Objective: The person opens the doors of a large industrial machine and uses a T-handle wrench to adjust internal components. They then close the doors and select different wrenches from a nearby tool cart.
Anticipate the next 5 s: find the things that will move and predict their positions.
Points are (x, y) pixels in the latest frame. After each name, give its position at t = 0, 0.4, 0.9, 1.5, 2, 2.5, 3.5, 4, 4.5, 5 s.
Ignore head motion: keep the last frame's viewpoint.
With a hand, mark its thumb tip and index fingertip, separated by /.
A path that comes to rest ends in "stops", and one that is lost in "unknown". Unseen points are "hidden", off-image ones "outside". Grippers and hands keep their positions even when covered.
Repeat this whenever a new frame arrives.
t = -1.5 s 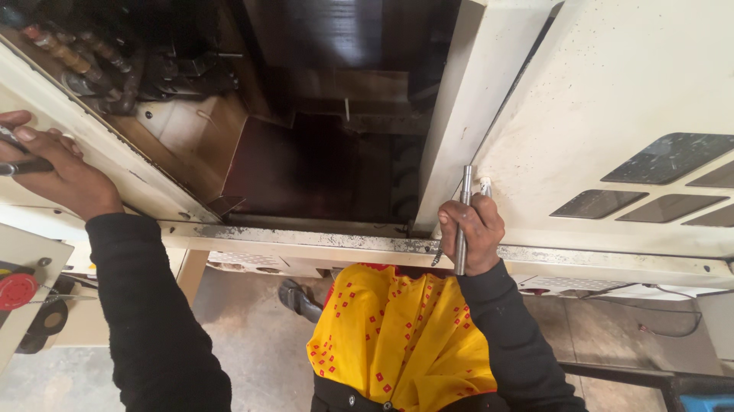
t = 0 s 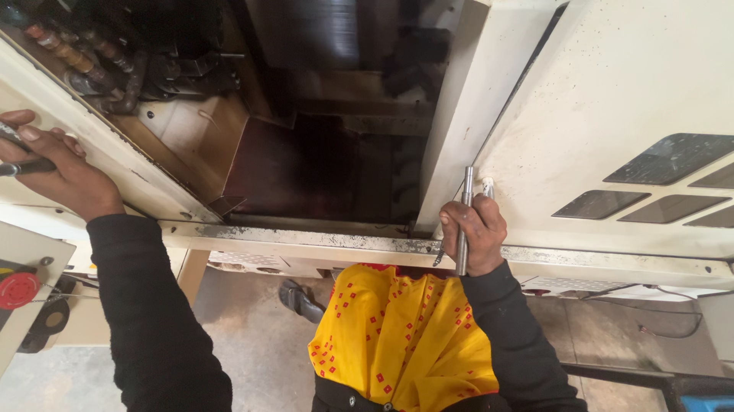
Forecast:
left sliding machine door: (95, 162) (89, 164) (104, 170) (28, 136) stops
right sliding machine door: (624, 133) (622, 135) (684, 174) outside outside stops
steel shaft: (464, 221) (472, 220) (601, 215) outside (520, 253) (391, 223) (407, 192) (274, 68) hidden hidden
steel shaft: (15, 137) (7, 135) (24, 144) (353, 301) (378, 329) (317, 299) (333, 179) (298, 204) (293, 203) (293, 198)
left hand: (31, 140)/(44, 129) (27, 138)/(38, 128) (51, 141)/(29, 125) (351, 313)/(354, 294) (357, 351)/(390, 319) (337, 293)/(332, 291) (326, 184)/(337, 167) (297, 212)/(298, 188) (297, 209)/(294, 186) (295, 204)/(292, 183)
right hand: (446, 207)/(447, 209) (451, 206)/(453, 206) (579, 198)/(580, 198) outside (503, 252)/(499, 230) (392, 232)/(388, 206) (405, 201)/(405, 190) (282, 57)/(280, 50) (273, 52)/(283, 42) (268, 63)/(279, 70)

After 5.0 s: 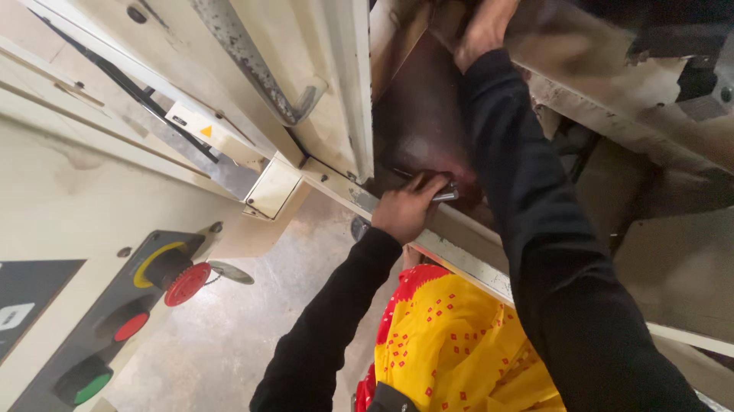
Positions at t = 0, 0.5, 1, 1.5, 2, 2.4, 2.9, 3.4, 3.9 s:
steel shaft: (436, 193) (438, 194) (434, 199) (415, 201) outside outside outside outside outside
steel shaft: outside outside outside (524, 187) outside outside outside outside outside
left hand: (433, 202)/(445, 175) (437, 205)/(448, 176) (433, 207)/(443, 180) (422, 205)/(425, 187) outside outside outside outside outside
right hand: outside outside outside (469, 140)/(471, 147) outside outside outside outside outside

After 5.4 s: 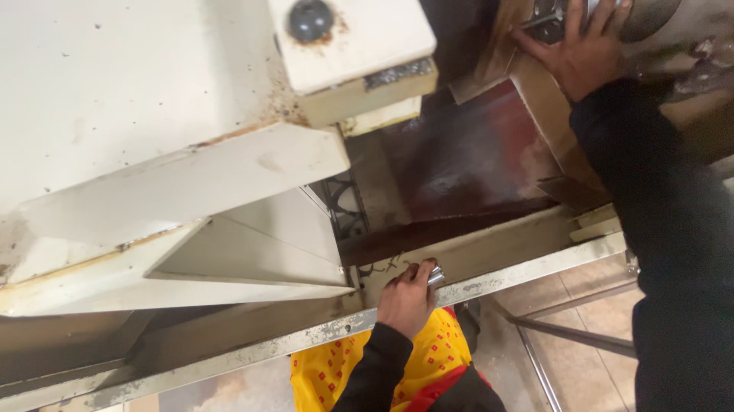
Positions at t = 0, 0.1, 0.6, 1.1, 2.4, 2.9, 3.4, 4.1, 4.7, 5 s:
right sliding machine door: outside outside outside outside (724, 188) (653, 244) (407, 272) (395, 270) (438, 233) (432, 169)
steel shaft: (435, 279) (436, 279) (444, 271) (442, 265) (442, 271) (436, 289) outside outside outside outside
steel shaft: (537, 23) (537, 22) (521, 17) (526, 9) (536, 33) (536, 33) hidden hidden hidden hidden
steel shaft: (434, 274) (434, 273) (441, 267) (439, 262) (435, 275) (430, 299) hidden hidden outside outside
left hand: (429, 288)/(430, 263) (431, 287)/(432, 264) (438, 282)/(435, 258) (436, 277)/(436, 255) (437, 280)/(435, 262) (437, 294)/(440, 273) outside/(219, 405) outside outside outside
right hand: (544, 47)/(525, 32) (549, 43)/(525, 30) (502, 50)/(502, 25) outside/(522, 7) outside (635, 272)/(609, 254) (368, 297)/(380, 271) (341, 292)/(350, 264) (346, 299)/(358, 269) (340, 289)/(349, 271)

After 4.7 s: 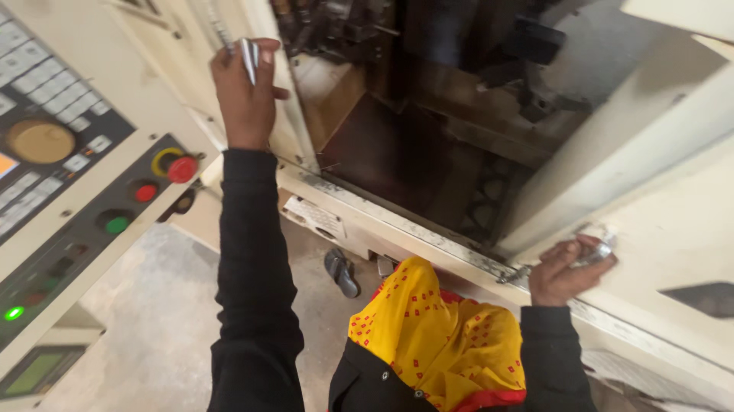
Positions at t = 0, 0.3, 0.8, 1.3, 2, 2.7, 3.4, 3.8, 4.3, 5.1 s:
left sliding machine door: (212, 63) (216, 48) (307, 66) (438, 103) (455, 129) stops
right sliding machine door: (659, 269) (702, 226) outside outside (676, 210) stops
steel shaft: (248, 62) (272, 74) (399, 151) (572, 239) (540, 295) (502, 242) (501, 233) stops
steel shaft: (255, 59) (279, 73) (404, 151) (463, 225) (531, 311) outside outside outside outside outside
left hand: (262, 54)/(270, 48) (291, 67)/(295, 75) (424, 144)/(424, 148) (604, 243)/(601, 242) (568, 304)/(570, 303) (506, 247)/(519, 235) (502, 240)/(516, 230) (501, 238)/(515, 224) (500, 239)/(514, 225) (496, 241)/(509, 226)
right hand: (577, 244)/(587, 237) (574, 236)/(579, 233) (582, 240)/(586, 239) (584, 258)/(605, 240) (518, 327)/(500, 329) outside outside outside outside outside

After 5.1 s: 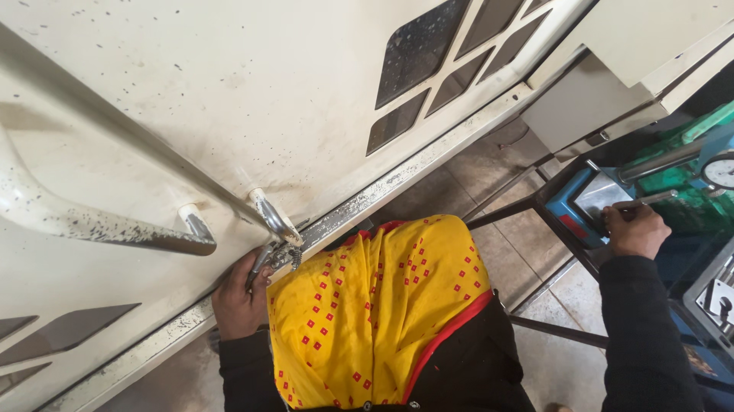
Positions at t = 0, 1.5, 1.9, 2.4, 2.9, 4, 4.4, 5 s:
steel shaft: (258, 265) (257, 269) (256, 266) (249, 273) (407, 283) (645, 213) (645, 217) (651, 207)
steel shaft: (642, 201) (646, 194) (640, 195) (639, 195) (433, 276) (339, 219) stops
left hand: (267, 267)/(256, 249) (266, 267)/(254, 249) (265, 267)/(254, 247) (260, 273)/(252, 255) (401, 278)/(413, 272) (353, 215)/(357, 208) stops
right hand: (607, 208)/(613, 211) (613, 201)/(619, 204) (606, 201)/(617, 204) (610, 193)/(623, 193) (447, 296)/(448, 290) (634, 208)/(655, 213) (615, 220)/(624, 221) (625, 209)/(634, 209)

